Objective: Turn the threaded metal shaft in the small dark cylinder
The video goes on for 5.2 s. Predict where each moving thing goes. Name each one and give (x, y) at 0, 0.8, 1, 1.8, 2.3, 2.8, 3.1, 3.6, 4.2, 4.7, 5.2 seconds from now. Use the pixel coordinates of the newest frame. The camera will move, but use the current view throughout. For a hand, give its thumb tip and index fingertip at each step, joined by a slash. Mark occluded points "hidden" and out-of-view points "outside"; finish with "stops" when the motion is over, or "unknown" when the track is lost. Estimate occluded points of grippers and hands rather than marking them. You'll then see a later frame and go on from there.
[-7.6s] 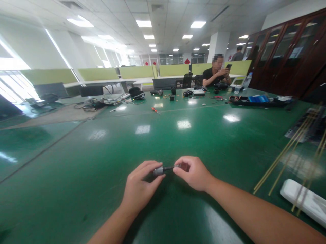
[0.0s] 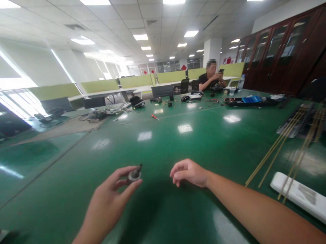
small dark metal cylinder with threaded shaft: (135, 174) (168, 173) (168, 173) (168, 173) (168, 173) (167, 173) stops
left hand: (139, 181)/(135, 171) (166, 177)/(167, 171) (167, 177)/(167, 171) (167, 177)/(167, 171) (166, 176)/(167, 170) (166, 176)/(167, 170) stops

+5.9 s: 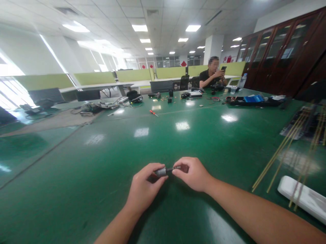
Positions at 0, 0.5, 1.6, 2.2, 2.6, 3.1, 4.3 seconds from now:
left hand: (164, 176)/(164, 168) (164, 175)/(163, 167) (162, 174)/(162, 166) (161, 173)/(161, 165) (161, 173)/(160, 165) stops

